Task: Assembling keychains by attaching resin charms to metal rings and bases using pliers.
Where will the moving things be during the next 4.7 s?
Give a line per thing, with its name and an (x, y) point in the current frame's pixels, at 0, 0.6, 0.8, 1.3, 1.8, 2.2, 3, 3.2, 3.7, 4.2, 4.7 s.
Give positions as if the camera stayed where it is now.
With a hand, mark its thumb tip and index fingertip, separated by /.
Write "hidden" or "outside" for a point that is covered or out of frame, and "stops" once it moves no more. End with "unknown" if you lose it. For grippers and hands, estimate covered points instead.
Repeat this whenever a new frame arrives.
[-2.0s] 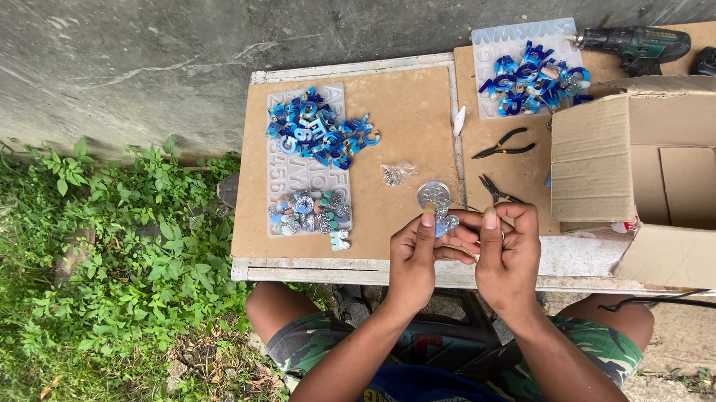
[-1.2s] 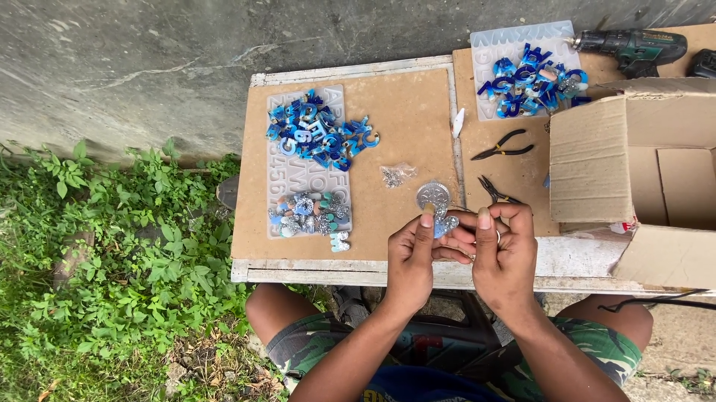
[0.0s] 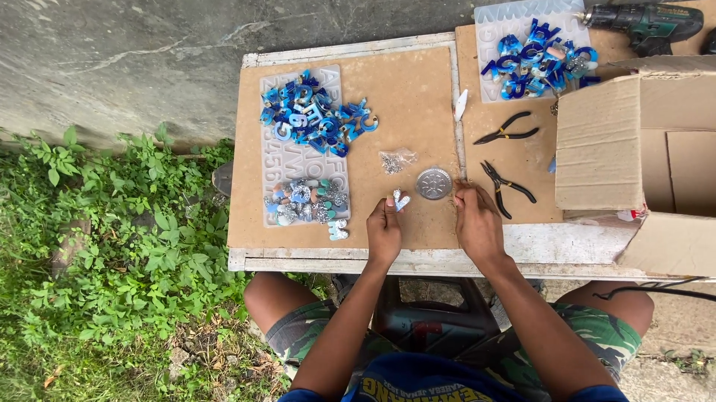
blue and silver glitter resin letter charm: (401, 201) (414, 204) (417, 200) (435, 218) stops
thin wooden stick: (453, 188) (451, 187) (453, 192) (466, 215) stops
left hand: (388, 197)/(401, 213) (402, 199)/(413, 208) (410, 203)/(412, 206) (445, 224)/(429, 225) (449, 231)/(429, 233) (448, 229)/(430, 233) (447, 229)/(428, 234) (448, 228)/(431, 231) (447, 227)/(430, 232) (446, 228)/(429, 232) (445, 228)/(425, 237)
right hand: (454, 198)/(460, 200) (452, 197)/(455, 196) (463, 191)/(466, 190) (487, 226)/(488, 224) (488, 231)/(491, 227) (487, 230)/(491, 227) (487, 230)/(491, 227) (488, 230)/(492, 227) (486, 228)/(491, 226) stops

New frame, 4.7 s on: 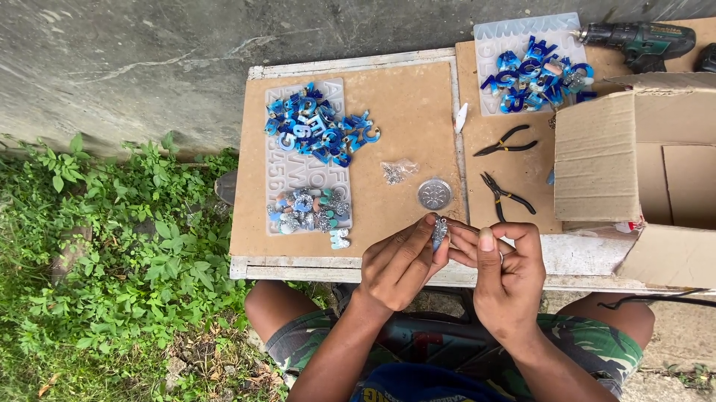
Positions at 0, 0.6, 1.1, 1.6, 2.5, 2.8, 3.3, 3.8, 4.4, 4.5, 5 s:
blue and silver glitter resin letter charm: (439, 232) (416, 224) (422, 227) (421, 227) (437, 239) (438, 240) (439, 239) (439, 239) (438, 238) (439, 238) (433, 237)
thin wooden stick: (465, 226) (452, 199) (448, 201) (447, 201) (465, 227) stops
left hand: (447, 238)/(427, 246) (419, 228)/(412, 238) (423, 231)/(415, 239) (424, 229)/(415, 236) (446, 245)/(424, 257) (449, 246)/(426, 256) (450, 245)/(428, 255) (450, 249)/(428, 256) (449, 245)/(426, 257) (448, 245)/(426, 257) (443, 243)/(423, 250)
right hand: (484, 237)/(488, 234) (467, 203)/(467, 202) (458, 209)/(458, 208) (458, 207)/(458, 208) (490, 240)/(490, 234) (488, 241)/(488, 234) (484, 241)/(485, 238) (486, 242)/(487, 238) (484, 241)/(485, 237) stops

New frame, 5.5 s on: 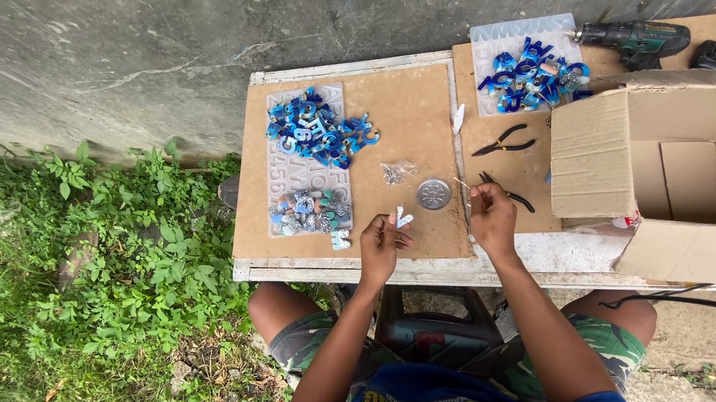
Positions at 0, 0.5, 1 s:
blue and silver glitter resin letter charm: (403, 218) (401, 215) (419, 203)
thin wooden stick: (462, 183) (443, 168) (440, 171)
left hand: (389, 217)/(401, 226) (388, 214)/(402, 227) (408, 206)/(418, 207)
right hand: (475, 192)/(472, 195) (453, 173)/(456, 173) (433, 196)/(423, 192)

